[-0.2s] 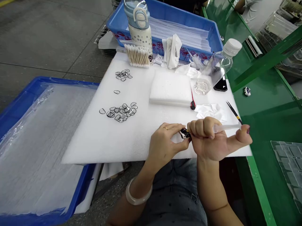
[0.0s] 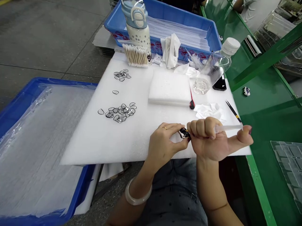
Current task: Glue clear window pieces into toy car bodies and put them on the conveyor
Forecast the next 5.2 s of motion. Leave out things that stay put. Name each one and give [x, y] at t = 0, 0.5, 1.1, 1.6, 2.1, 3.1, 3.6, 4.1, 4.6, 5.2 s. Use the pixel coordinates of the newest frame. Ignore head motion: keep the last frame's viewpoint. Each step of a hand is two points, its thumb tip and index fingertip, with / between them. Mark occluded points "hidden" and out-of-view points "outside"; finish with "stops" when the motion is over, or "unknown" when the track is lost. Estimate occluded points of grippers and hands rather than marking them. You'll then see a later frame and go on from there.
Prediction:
black and white toy car: [185, 133] [184, 134] [185, 134] [184, 140] hidden hidden [183, 137] stops
black and white toy car: [246, 92] [246, 92] [254, 95] [261, 98] [244, 100] [214, 97] stops
clear glue syringe: [223, 128] [221, 131] [274, 113] [196, 99] stops
white wiping cloth: [209, 111] [209, 111] [209, 111] [209, 111] [209, 111] [217, 169] [244, 123] [235, 51] [244, 94] [236, 95]
clear plastic bottle with white cap: [219, 63] [219, 63] [219, 63] [219, 63] [219, 63] [219, 63] [219, 63] [228, 64] [283, 78] [258, 78]
left hand: [185, 138]/[187, 129] [184, 137]/[187, 129] [185, 137]/[186, 127] [180, 143]/[185, 131] unknown
right hand: [253, 123]/[214, 138] [248, 127]/[212, 141] [276, 89]/[218, 110] [261, 94]/[260, 95] [244, 104]/[249, 95] [232, 144]/[225, 142] [296, 102]/[268, 106] [232, 52]/[241, 43] [275, 85]/[272, 73] [257, 84]/[259, 76]

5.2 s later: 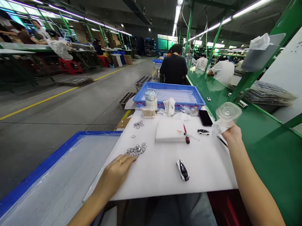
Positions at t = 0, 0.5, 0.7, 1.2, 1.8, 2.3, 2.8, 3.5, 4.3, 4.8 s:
white wiping cloth: [219, 128] [213, 96] [203, 101] [190, 159] [178, 161] [180, 164] [191, 168] [191, 170] [190, 170] [190, 173]
clear plastic bottle with white cap: [227, 116] [202, 110] [197, 114] stops
clear black-edged window piece: hidden [139, 163] [144, 163] [176, 163] [171, 166] [174, 167] [181, 169] stops
left hand: [127, 162]/[135, 158] [135, 163]/[137, 167] [145, 167]/[144, 163] [172, 165]/[173, 162] [174, 166]/[173, 164] [177, 167]/[175, 164] [179, 172]/[182, 168] [178, 174]/[180, 166] [178, 172]/[182, 165] [179, 171]/[184, 164]
right hand: [228, 120]/[227, 115] [210, 100]/[213, 97] [200, 98]/[201, 99] [187, 165]/[189, 168] [179, 167]/[176, 166] [183, 172]/[179, 171] [189, 170]/[186, 173] [187, 172]/[187, 174] [187, 172]/[186, 173] [191, 178]/[187, 176]

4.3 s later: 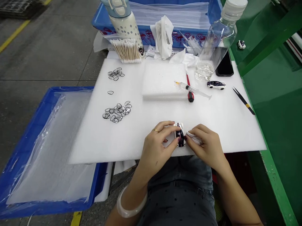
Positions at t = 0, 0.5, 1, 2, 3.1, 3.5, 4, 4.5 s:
black and white toy car: [216, 85] [216, 85] [216, 85] [216, 85] [216, 85] [219, 99] [187, 137] [185, 137]
clear glue syringe: [192, 89] [192, 89] [192, 89] [192, 89] [192, 89] [192, 89] [192, 89] [173, 86]
white wiping cloth: [193, 136] [191, 141] [190, 142] [183, 146] [236, 119] stops
left hand: [176, 137]/[182, 129] [177, 136]/[185, 128] [176, 135]/[184, 129] [176, 140]/[182, 131] [177, 139]/[179, 129] [178, 142]/[180, 126] [188, 155]/[193, 133] [195, 152]/[189, 128]
right hand: [187, 137]/[187, 137] [191, 143]/[188, 142] [190, 145]/[185, 143] [185, 151]/[179, 147] [282, 117]/[284, 111] [218, 103]/[214, 97] [201, 104]/[206, 91] [171, 86]/[168, 83]

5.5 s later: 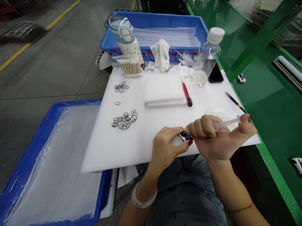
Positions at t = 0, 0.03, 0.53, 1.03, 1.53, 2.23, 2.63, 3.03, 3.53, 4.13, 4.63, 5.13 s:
black and white toy car: [186, 136] [186, 136] [186, 137] [186, 137] [186, 143] [182, 134] stops
clear glue syringe: [222, 125] [220, 125] [216, 126] [217, 129] [186, 72] [173, 80] stops
white wiping cloth: [218, 113] [218, 113] [218, 113] [218, 113] [218, 113] [226, 96] [219, 121] [222, 123] [266, 119] [200, 139] [201, 138] [185, 142]
clear black-edged window piece: hidden hidden hidden hidden hidden hidden [134, 115] [148, 128] [149, 128] [149, 130] [174, 141] [173, 143]
left hand: [188, 139]/[188, 133] [188, 139]/[188, 133] [189, 139]/[188, 134] [189, 140]/[188, 133] [187, 148]/[187, 134] [169, 136]/[170, 126] [135, 115]/[135, 117] [147, 127]/[149, 129] [149, 128]/[149, 129] [145, 128]/[149, 133] [177, 140]/[177, 136] [176, 142]/[174, 139]
right hand: [259, 108]/[216, 136] [255, 109]/[214, 136] [251, 106]/[213, 136] [253, 109]/[210, 138] [187, 56]/[180, 82] [235, 80]/[232, 88] [229, 106]/[231, 110] [228, 111]/[229, 117] [284, 107]/[287, 117] [193, 139]/[195, 142] [198, 137]/[195, 137] [187, 147]/[181, 143]

